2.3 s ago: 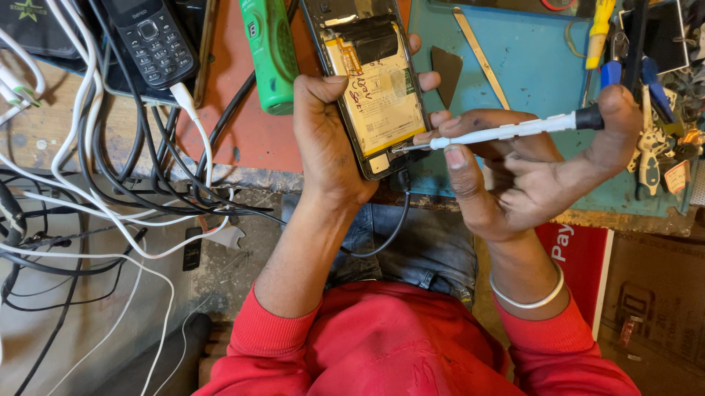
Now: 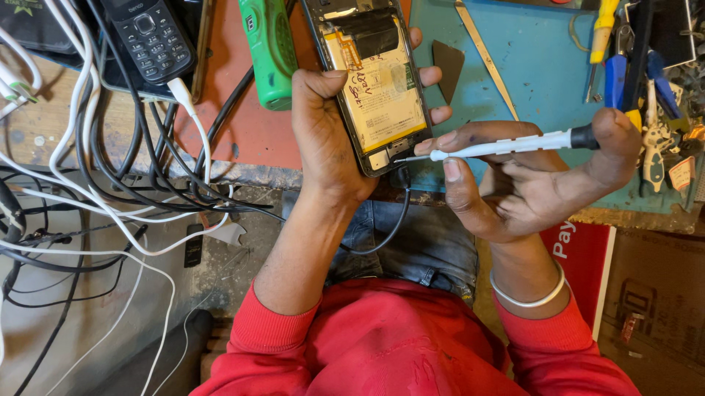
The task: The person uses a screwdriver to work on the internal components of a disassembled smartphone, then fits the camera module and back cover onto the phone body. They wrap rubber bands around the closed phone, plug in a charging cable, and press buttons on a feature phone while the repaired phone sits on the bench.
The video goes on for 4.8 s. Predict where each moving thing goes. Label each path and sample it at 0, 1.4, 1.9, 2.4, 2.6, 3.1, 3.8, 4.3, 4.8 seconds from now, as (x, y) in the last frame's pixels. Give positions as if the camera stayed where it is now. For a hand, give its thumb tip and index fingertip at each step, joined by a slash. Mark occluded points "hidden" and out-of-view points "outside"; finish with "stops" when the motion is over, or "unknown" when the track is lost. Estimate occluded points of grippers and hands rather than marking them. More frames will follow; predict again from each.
black smartphone: (372, 72) (383, 59) (401, 66) (371, 92) (372, 95) (370, 108) (361, 105) (352, 123) (447, 220)
white precision screwdriver: (507, 146) (566, 182) (638, 192) (540, 256) (542, 268) (646, 164) (674, 89) stops
black square camera module cover: hidden (539, 165) (539, 165) (539, 165) (539, 165) (539, 165) (528, 165) (545, 175) (537, 93)
black charging cable: (380, 246) (399, 280) (415, 289) (386, 310) (386, 313) (385, 322) (377, 328) (368, 339) (383, 386)
left hand: (331, 71)/(394, 26) (343, 74)/(410, 9) (360, 77)/(427, 3) (333, 103)/(403, 31) (328, 110)/(402, 37) (322, 125)/(396, 47) (313, 127)/(387, 44) (308, 147)/(387, 62) (389, 245)/(489, 185)
right hand: (459, 161)/(601, 121) (452, 198)/(636, 141) (466, 213)/outside (437, 238)/(581, 210) (432, 230)/(633, 220) (583, 155)/(693, 142) (540, 183)/(574, 156) (546, 191)/(561, 160) (582, 92)/(561, 72)

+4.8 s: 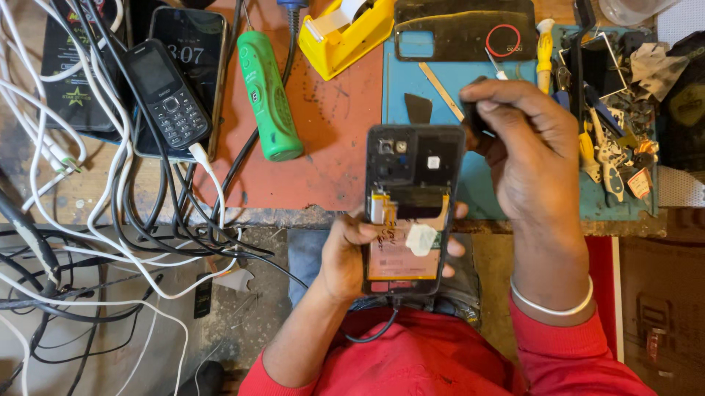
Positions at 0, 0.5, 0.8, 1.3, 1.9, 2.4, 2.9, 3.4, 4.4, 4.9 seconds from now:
black smartphone: (410, 209) (430, 218) (430, 221) (417, 219) (418, 220) (407, 221) (405, 220) (408, 213) (419, 233) (429, 238)
black square camera module cover: (476, 117) (422, 176) (420, 176) (491, 114) (451, 142) (431, 149) (434, 149) (401, 164) (412, 182) (428, 193)
black charging cable: (369, 339) (379, 337) (381, 341) (381, 344) (380, 343) (376, 343) (375, 343) (384, 333) (382, 347) (379, 346)
left hand: (367, 228)/(441, 183) (391, 236)/(447, 202) (389, 240)/(447, 202) (381, 235)/(438, 194) (383, 236)/(437, 197) (374, 236)/(425, 194) (371, 238)/(423, 195) (376, 230)/(400, 205) (388, 247)/(436, 218) (400, 256)/(443, 228)
right hand: (493, 112)/(476, 100) (431, 170)/(422, 153) (437, 157)/(430, 135) (494, 142)/(520, 100) (467, 167)/(483, 128) (445, 184)/(461, 134) (443, 185)/(461, 134) (400, 204)/(427, 161) (417, 212)/(418, 174) (429, 205)/(431, 167)

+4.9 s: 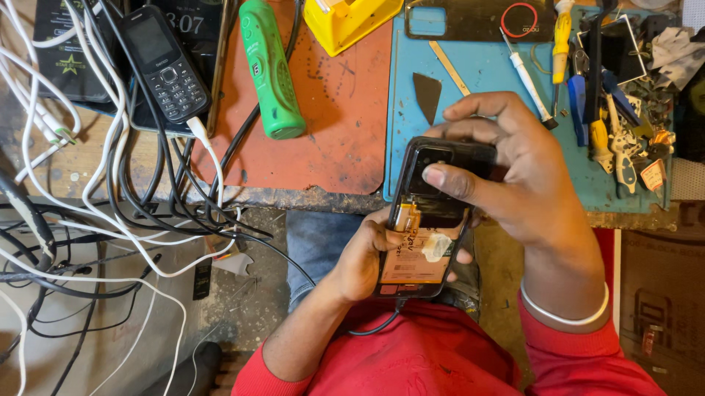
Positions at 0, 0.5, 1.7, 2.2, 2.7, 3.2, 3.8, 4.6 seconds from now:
black smartphone: (430, 218) (431, 230) (382, 230) (361, 226) (346, 202) (337, 187) (324, 177) (364, 201)
black square camera module cover: (431, 171) (425, 198) (364, 174) (336, 166) (308, 146) (306, 142) (288, 146) (334, 166)
glossy black phone back cover: (478, 19) (478, 19) (478, 19) (485, 18) (426, 79) (333, 177) (324, 172) (363, 204)
red rubber band: (519, 20) (519, 20) (519, 20) (524, 29) (511, 33) stops
black charging cable: (372, 331) (301, 268) (349, 363) (337, 375) (336, 357) (358, 322) (335, 319) (354, 326)
left hand: (398, 238)/(445, 210) (410, 211)/(408, 225) (384, 197)/(393, 187) (361, 195)/(366, 178) (326, 173)/(341, 152) (265, 171)/(327, 126) (251, 169)/(332, 125) (300, 176)/(356, 149)
right hand: (431, 178)/(435, 137) (439, 200)/(428, 176) (518, 60)/(538, 31) (504, 34)/outside (541, 52)/outside (327, 246)/(350, 179) (318, 241)/(320, 185) (382, 214)/(391, 176)

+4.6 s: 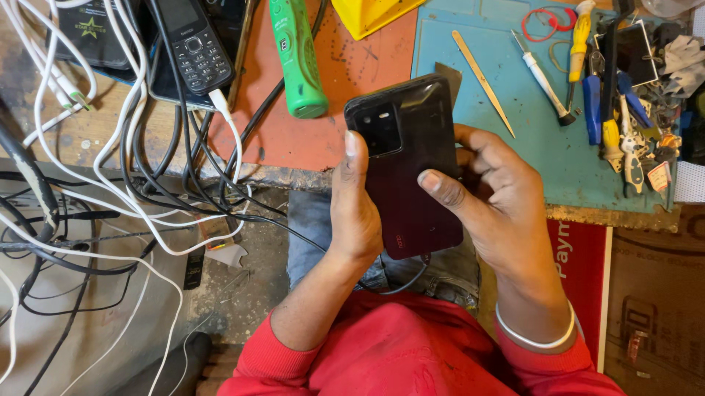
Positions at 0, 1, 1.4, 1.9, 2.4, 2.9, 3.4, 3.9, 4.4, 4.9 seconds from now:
black smartphone: (408, 167) (419, 178) (432, 186) (438, 185) (436, 202) (423, 136) (419, 143) (404, 136) (419, 141) (417, 143)
black square camera module cover: (379, 130) (394, 145) (415, 152) (430, 151) (438, 180) hidden hidden hidden hidden hidden
glossy black phone back cover: (410, 167) (419, 180) (432, 189) (439, 188) (438, 205) hidden hidden hidden hidden hidden
red rubber band: (539, 24) (539, 24) (539, 24) (539, 24) (539, 24) (539, 24) (539, 24) (539, 24) (555, 4) (535, 92)
black charging cable: (391, 291) (389, 281) (397, 285) (394, 287) (388, 297) (411, 256) (389, 269) (390, 267) (396, 266) (398, 263)
left hand: (347, 136)/(400, 115) (369, 120)/(377, 147) (401, 121)/(398, 148) (427, 156)/(483, 207) (434, 174)/(457, 231) (415, 148)/(399, 147) (412, 159)/(407, 135) (404, 154)/(392, 134) (415, 165)/(404, 145) (412, 171)/(400, 152)
right hand: (427, 179)/(435, 144) (430, 188)/(436, 175) (462, 135)/(451, 148) (499, 133)/(474, 156) (493, 143)/(469, 135) (444, 187)/(456, 162) (454, 167)/(445, 152) (580, 31)/(585, 15) (590, 13)/(594, 9) (548, 92)/(566, 66)

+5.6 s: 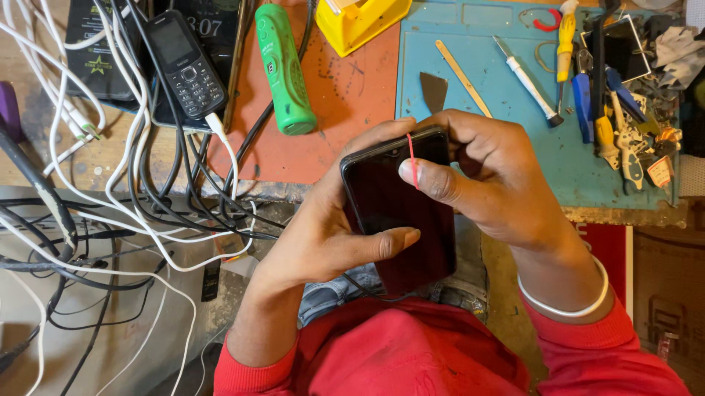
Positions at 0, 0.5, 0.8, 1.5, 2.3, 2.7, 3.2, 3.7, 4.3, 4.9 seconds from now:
black smartphone: (400, 209) (295, 121) (302, 130) (226, 128) (344, 186) (303, 152) (228, 108) (304, 122) (427, 212) (445, 255)
red rubber band: (412, 160) (207, 19) (239, 53) (144, 58) (348, 135) (331, 128) (365, 119) (373, 137) (448, 210) (470, 258)
black charging cable: (380, 297) (383, 238) (370, 243) (361, 238) (357, 291) stops
left hand: (409, 242)/(399, 129) (316, 153)/(221, 55) (312, 157)/(217, 60) (239, 147)/(166, 83) (357, 221)/(325, 112) (306, 178)/(244, 95) (218, 122)/(168, 85) (318, 149)/(240, 91) (420, 249)/(427, 141) (443, 279)/(441, 150)
right hand: (413, 170)/(409, 157) (455, 174)/(457, 142) (393, 220)/(412, 196) (416, 222)/(392, 188) (386, 169)/(407, 112) (436, 176)/(443, 184) outside/(653, 182) (634, 155)/(565, 63) (448, 223)/(455, 176) (524, 174)/(495, 143)

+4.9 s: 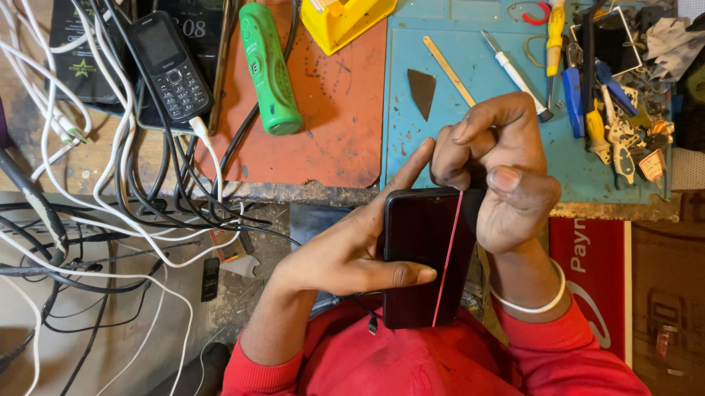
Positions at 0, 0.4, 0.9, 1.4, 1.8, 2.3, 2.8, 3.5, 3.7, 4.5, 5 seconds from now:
black smartphone: (427, 255) (324, 163) (314, 165) (342, 145) (388, 178) (353, 186) (364, 190) (432, 234) (430, 240) (400, 210) (395, 206)
red rubber band: (447, 259) (338, 153) (327, 152) (345, 121) (365, 180) (330, 191) (344, 191) (408, 218) (409, 224) (376, 204) (375, 204)
tan rubber band: (535, 52) (535, 52) (535, 52) (535, 52) (549, 51) (568, 51) (592, 50) (439, 177) (433, 186) (510, 120) (475, 175)
left hand: (426, 279)/(424, 149) (322, 171)/(261, 79) (309, 171)/(244, 90) (295, 165)/(234, 113) (402, 227)/(378, 148) (365, 190)/(344, 144) (381, 189)/(361, 147) (425, 260)/(423, 216) (425, 265)/(420, 212) (416, 216)/(403, 160) (413, 210)/(396, 153)
right hand: (503, 173)/(476, 141) (445, 207)/(435, 151) (404, 217)/(417, 179) (423, 182)/(492, 103) (530, 62)/(526, 48) (536, 61)/(541, 56) (633, 41)/(611, 40) (516, 209)/(503, 78) (507, 216)/(485, 83) (529, 120)/(527, 38) (483, 180)/(514, 106)

